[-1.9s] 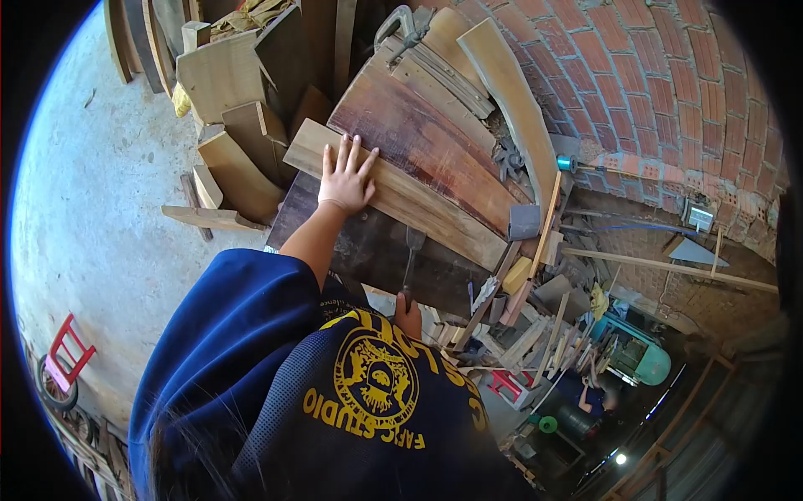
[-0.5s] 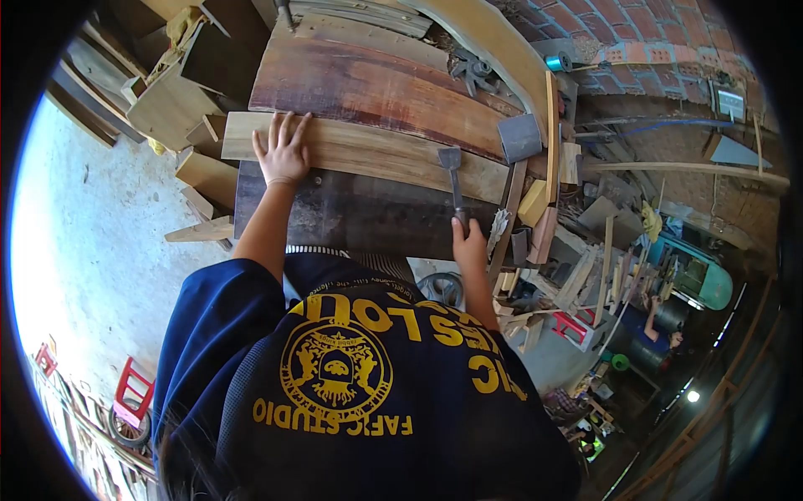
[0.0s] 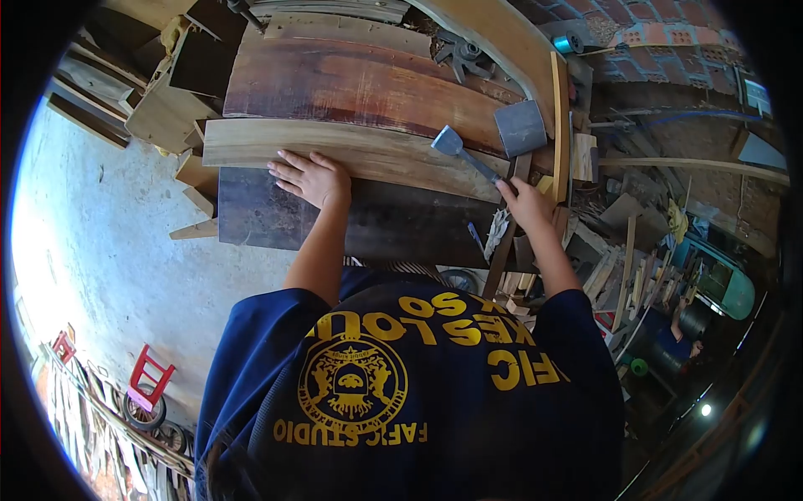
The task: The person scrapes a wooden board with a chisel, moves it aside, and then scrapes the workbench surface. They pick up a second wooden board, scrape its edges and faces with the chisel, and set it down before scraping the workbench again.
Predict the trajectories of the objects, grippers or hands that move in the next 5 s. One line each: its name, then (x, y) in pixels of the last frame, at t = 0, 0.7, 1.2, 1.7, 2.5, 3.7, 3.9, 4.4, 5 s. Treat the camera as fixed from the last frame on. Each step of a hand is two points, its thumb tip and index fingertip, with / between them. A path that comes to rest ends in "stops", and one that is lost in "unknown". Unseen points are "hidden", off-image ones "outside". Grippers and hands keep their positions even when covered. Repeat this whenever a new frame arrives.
wide-blade metal chisel: (474, 162) (441, 140) (459, 142) (459, 143) (445, 140) (392, 126) (424, 130) (420, 130) (397, 126)
right hand: (499, 181)/(511, 184) (470, 155)/(485, 150) (491, 157)/(507, 152) (489, 159)/(505, 156) (476, 157)/(490, 152) (425, 140)/(443, 131) (454, 143)/(472, 134) (449, 143)/(468, 135) (429, 141)/(448, 131)

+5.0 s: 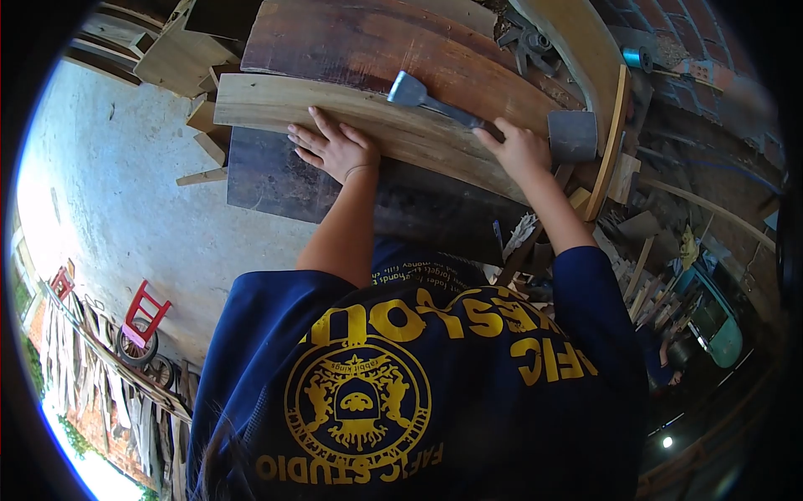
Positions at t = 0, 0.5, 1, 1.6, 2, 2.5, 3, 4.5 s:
wide-blade metal chisel: (442, 108) (446, 109) (434, 103) (384, 86) (352, 82) (362, 80) (353, 81) (342, 72)
long light-brown wooden board: (380, 125) (381, 125) (381, 122) (382, 113) (374, 109) (389, 111) (390, 112) hidden
right hand: (475, 134)/(496, 124) (478, 135)/(498, 130) (466, 126)/(486, 119) (424, 107)/(447, 94) (392, 100)/(420, 88) (399, 99)/(429, 90) (390, 101)/(422, 96) (374, 92)/(403, 79)

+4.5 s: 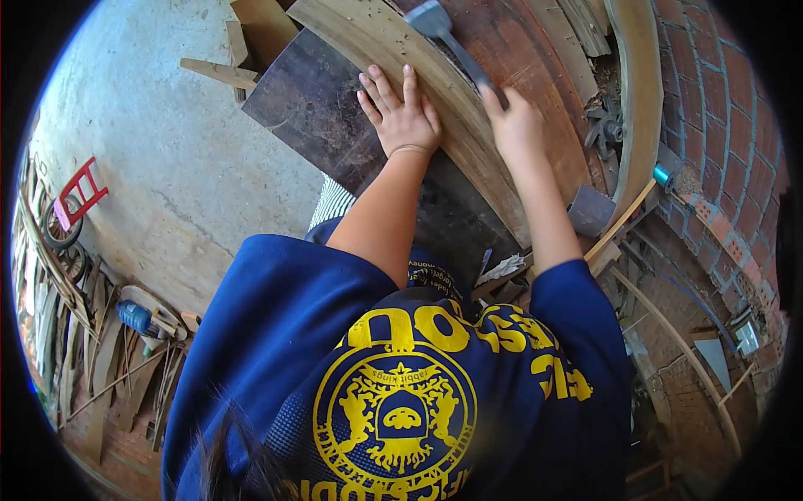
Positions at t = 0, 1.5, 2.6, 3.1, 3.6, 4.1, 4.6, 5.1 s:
wide-blade metal chisel: (457, 50) (526, 204) (472, 112) (432, 68) (383, 18) outside (498, 149) (514, 175)
right hand: (481, 90)/(501, 92) (536, 240)/(548, 236) (498, 153)/(517, 148) (461, 107)/(487, 106) (413, 53)/(445, 60) (386, 25)/(421, 34) (513, 191)/(533, 188) (526, 209)/(541, 203)

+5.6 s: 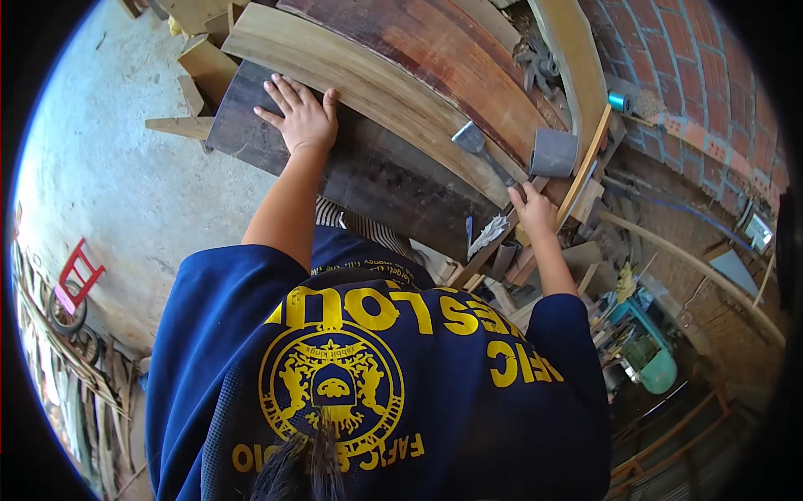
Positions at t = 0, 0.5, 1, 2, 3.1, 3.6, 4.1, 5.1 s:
wide-blade metal chisel: (489, 160) (459, 130) (435, 111) (485, 158) (469, 139) (441, 116) (410, 92) (365, 62)
right hand: (510, 191)/(524, 185) (488, 159)/(501, 153) (466, 140)/(481, 134) (506, 188)/(518, 186) (494, 167)/(508, 162) (469, 143)/(483, 140) (449, 124)/(465, 116) (397, 87)/(421, 84)

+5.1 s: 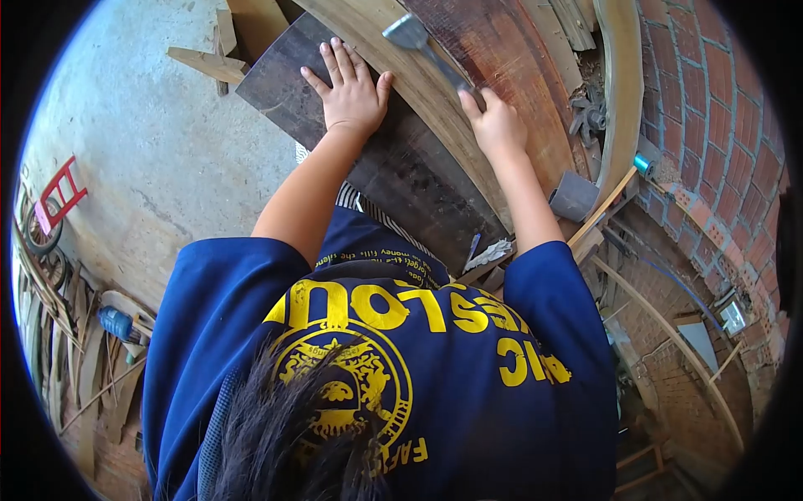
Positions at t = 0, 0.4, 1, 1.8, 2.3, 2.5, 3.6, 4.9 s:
wide-blade metal chisel: (434, 58) (411, 27) (462, 184) (435, 194) (436, 143) (443, 103) (439, 57) (399, 253)
long light-brown wooden board: (433, 85) (433, 85) (433, 85) (433, 85) (440, 84) (439, 79) (411, 75) (414, 130)
left hand: (387, 73)/(347, 47) (387, 72)/(345, 47) (384, 72)/(346, 47) (377, 48)/(401, 21) outside outside outside (227, 28)/(259, 26)
right hand: (460, 96)/(480, 98) (441, 66)/(464, 70) (466, 223)/(471, 227) (418, 226)/(411, 235) (442, 184)/(452, 198) (460, 142)/(474, 159) (463, 86)/(480, 89) (382, 283)/(370, 279)

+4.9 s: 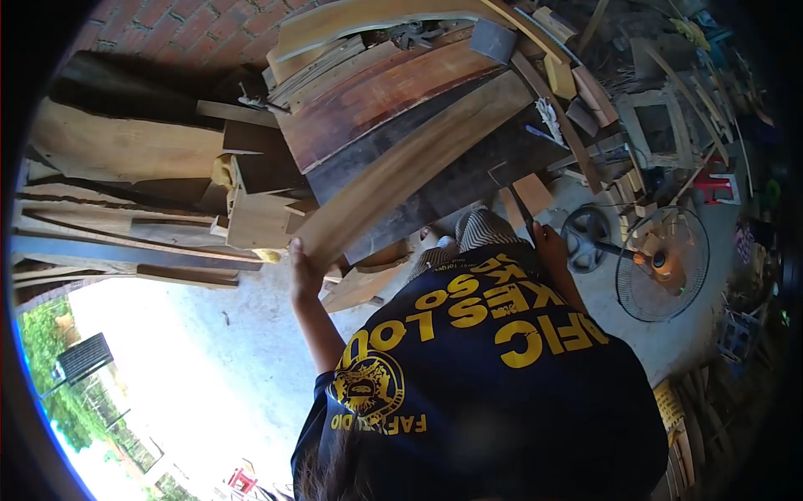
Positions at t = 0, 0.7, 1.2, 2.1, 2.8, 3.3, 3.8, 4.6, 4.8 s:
wide-blade metal chisel: (517, 200) (502, 177) (471, 155) (314, 227) (315, 224) (316, 226) (313, 223) (324, 204) (391, 174)
long light-brown wooden board: (412, 163) (317, 253) (226, 404) (280, 402) (211, 309) (255, 275) (273, 250) hidden hidden
left hand: (296, 241)/(308, 230) (208, 389)/(201, 374) (203, 455)/(189, 444) (227, 452)/(213, 451) (186, 349)/(181, 342) (238, 281)/(239, 273) (261, 252)/(260, 240) (335, 217)/(334, 229) (339, 216)/(330, 230)
right hand: (534, 224)/(538, 235) (520, 203)/(527, 210) (496, 180)/(506, 174) (336, 206)/(327, 193) (333, 204)/(326, 190) (334, 205)/(325, 191) (336, 205)/(327, 191) (349, 192)/(347, 175) (419, 181)/(427, 164)

